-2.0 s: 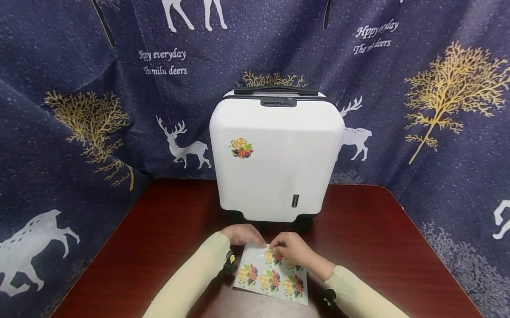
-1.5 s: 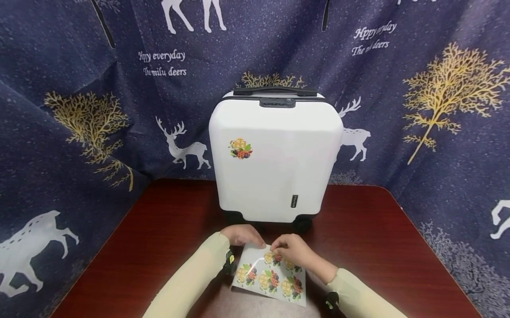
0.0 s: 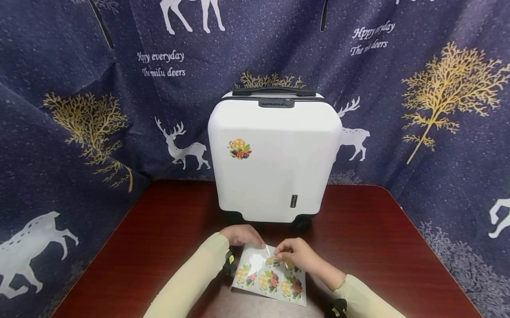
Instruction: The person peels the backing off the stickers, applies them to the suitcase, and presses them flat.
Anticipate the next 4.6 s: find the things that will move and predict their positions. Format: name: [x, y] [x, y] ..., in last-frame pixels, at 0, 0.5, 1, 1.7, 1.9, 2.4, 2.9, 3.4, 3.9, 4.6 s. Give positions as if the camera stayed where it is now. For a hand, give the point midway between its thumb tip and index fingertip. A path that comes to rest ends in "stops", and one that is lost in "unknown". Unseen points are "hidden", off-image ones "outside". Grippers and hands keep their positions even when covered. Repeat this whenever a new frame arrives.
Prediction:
fruit sticker: [273, 261] [274, 262] [277, 262] [279, 259] [278, 258] [277, 253] [275, 245] [274, 231] [273, 223] [273, 204]
right hand: [275, 257] [276, 258] [278, 258] [280, 253] [280, 252] [281, 249] [279, 240] [280, 227] [280, 219] [280, 201]

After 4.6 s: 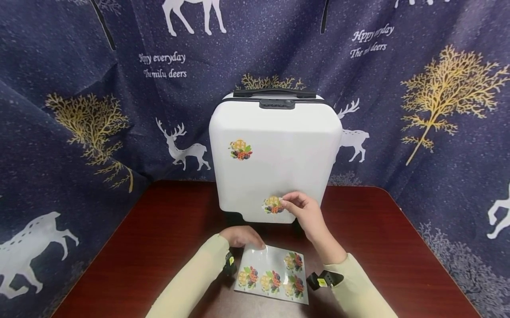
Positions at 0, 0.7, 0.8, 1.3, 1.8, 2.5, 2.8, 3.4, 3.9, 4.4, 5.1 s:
fruit sticker: [273, 205] [273, 188] [273, 185] [274, 174] [274, 164] [274, 154] stops
right hand: [281, 202] [281, 185] [282, 183] [282, 172] [283, 160] [283, 151] stops

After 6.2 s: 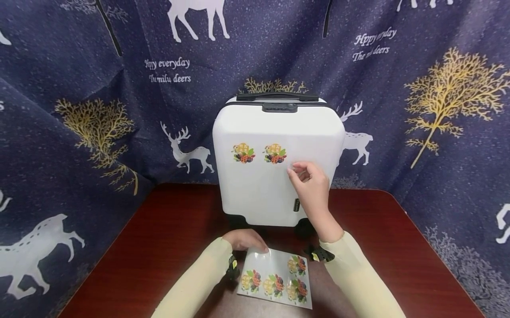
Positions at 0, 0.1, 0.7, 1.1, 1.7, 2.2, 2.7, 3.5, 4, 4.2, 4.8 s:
left hand: [266, 255] [267, 255] [266, 255] [266, 255] [266, 254] [266, 255] [266, 254] [266, 254] [267, 255] [268, 253] [277, 250]
right hand: [290, 168] [290, 171] [287, 193] [288, 207] [291, 226] [290, 241] [292, 253] [293, 258] stops

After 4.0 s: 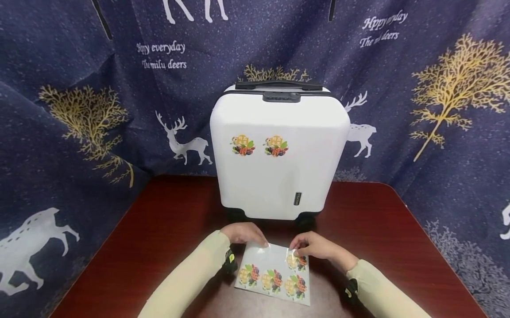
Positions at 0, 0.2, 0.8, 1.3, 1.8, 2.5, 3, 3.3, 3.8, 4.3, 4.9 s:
left hand: [266, 249] [268, 247] [276, 245] [285, 249] stops

